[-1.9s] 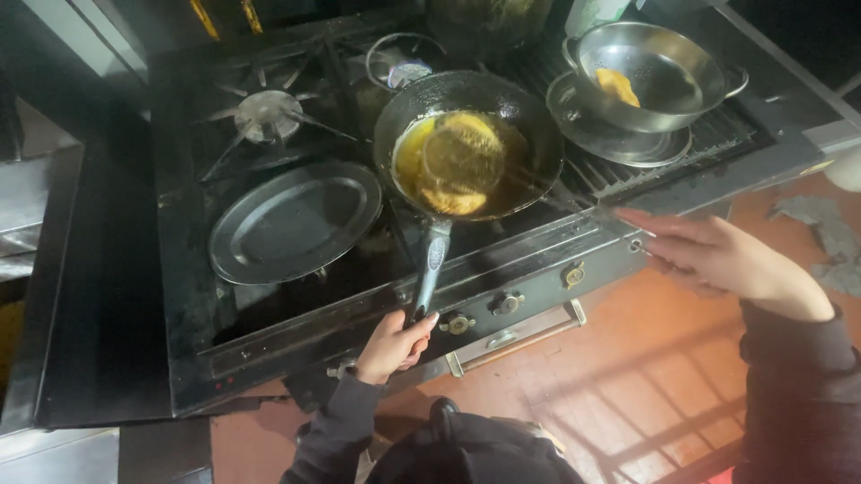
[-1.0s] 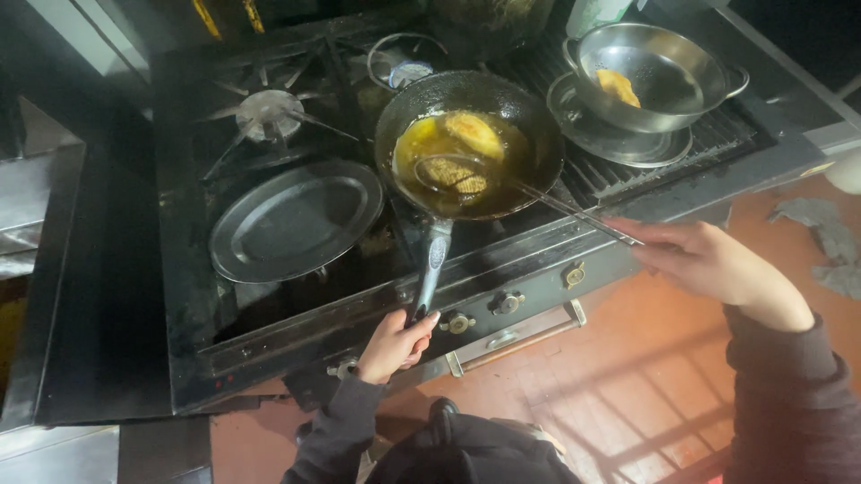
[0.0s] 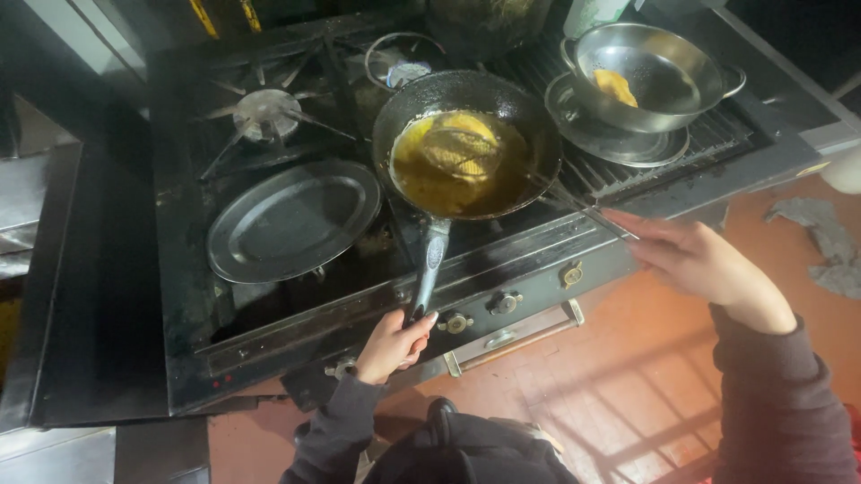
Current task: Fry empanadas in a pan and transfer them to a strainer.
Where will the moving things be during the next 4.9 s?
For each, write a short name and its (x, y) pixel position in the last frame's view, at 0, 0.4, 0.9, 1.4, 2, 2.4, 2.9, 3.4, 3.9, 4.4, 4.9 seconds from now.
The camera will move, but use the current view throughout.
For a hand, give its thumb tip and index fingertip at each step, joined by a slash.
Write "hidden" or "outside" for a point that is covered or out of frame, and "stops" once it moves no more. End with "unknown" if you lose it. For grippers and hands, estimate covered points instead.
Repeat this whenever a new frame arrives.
wire mesh skimmer: (460, 152) (465, 117) (459, 139) (492, 113) (471, 118) (474, 111) (479, 117) (455, 152) (472, 126) (452, 127) (478, 98)
golden fried empanada: (468, 132) (470, 135) (464, 132) (468, 138) (441, 148) (444, 154) (444, 154) (449, 151) (445, 136) stops
golden fried empanada: (455, 164) (439, 186) stops
right hand: (636, 252)/(610, 215) (632, 243)/(613, 198) (617, 244)/(594, 209) (592, 207)/(580, 178) (592, 211)/(570, 181) (609, 228)/(588, 191) (622, 250)/(602, 206) (607, 270)/(588, 231) (587, 238)/(579, 198) (582, 236)/(569, 199) (581, 192)/(568, 162)

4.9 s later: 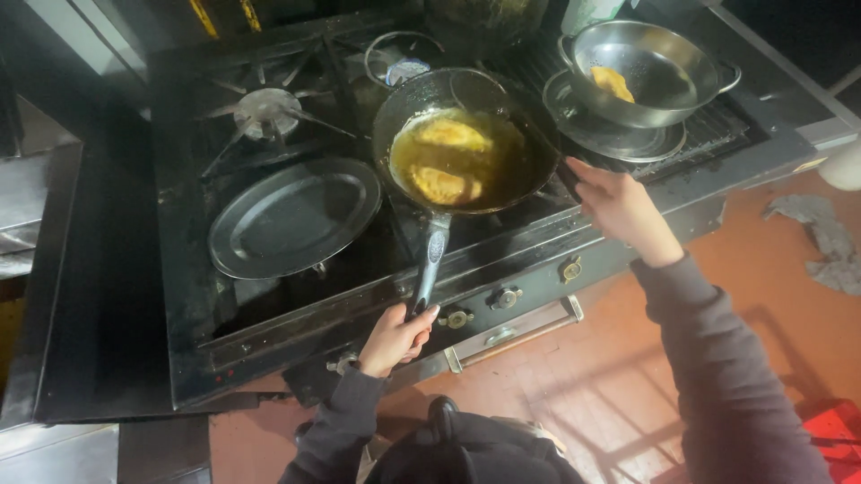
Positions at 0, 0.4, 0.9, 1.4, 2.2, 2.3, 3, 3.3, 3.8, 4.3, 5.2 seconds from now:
wire mesh skimmer: (480, 97) (472, 121) (428, 158) (442, 143) (428, 147) (428, 147) (427, 150) (427, 150) (434, 154) (610, 52) (472, 120)
golden fried empanada: (453, 134) (439, 145) (415, 149) (417, 144) (402, 163) (402, 163) (402, 163) (402, 164) (411, 160) (603, 34) (613, 77)
right hand: (583, 189)/(570, 160) (593, 188)/(569, 167) (566, 195)/(538, 186) (577, 239)/(552, 219) (556, 280)/(538, 242) (556, 280)/(536, 241) (553, 276)/(536, 239) (552, 279)/(535, 240) (577, 266)/(554, 237) (681, 153)/(678, 133) (612, 211)/(592, 188)

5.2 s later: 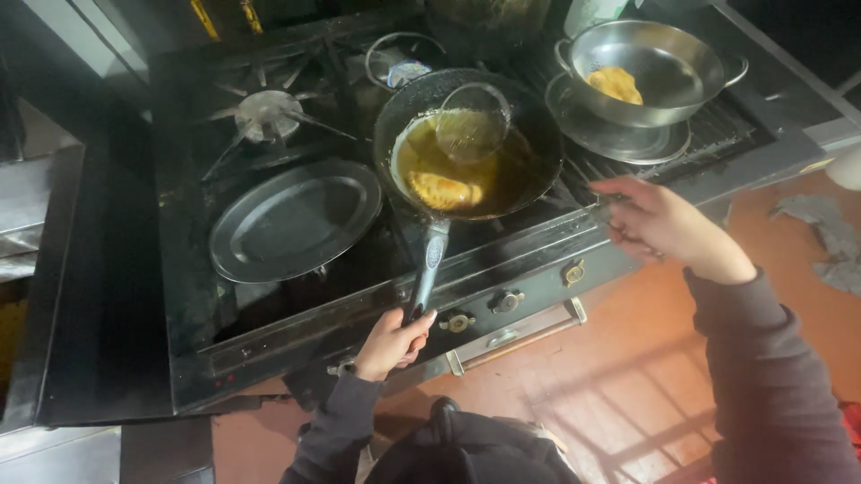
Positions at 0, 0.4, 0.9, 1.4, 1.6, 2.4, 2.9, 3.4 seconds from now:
wire mesh skimmer: (474, 122) (458, 159) (424, 171) (419, 161) (419, 157) (470, 117) (482, 114) (499, 112)
golden fried empanada: (444, 191) (439, 195) (405, 170) (400, 158) (412, 154) (468, 123) (480, 116) (501, 109)
right hand: (616, 215)/(595, 191) (610, 219)/(585, 202) (580, 219)/(550, 211) (565, 227)/(539, 215) (561, 233)/(534, 215) (586, 242)/(566, 219) (595, 242)/(578, 214) (636, 220)/(612, 204)

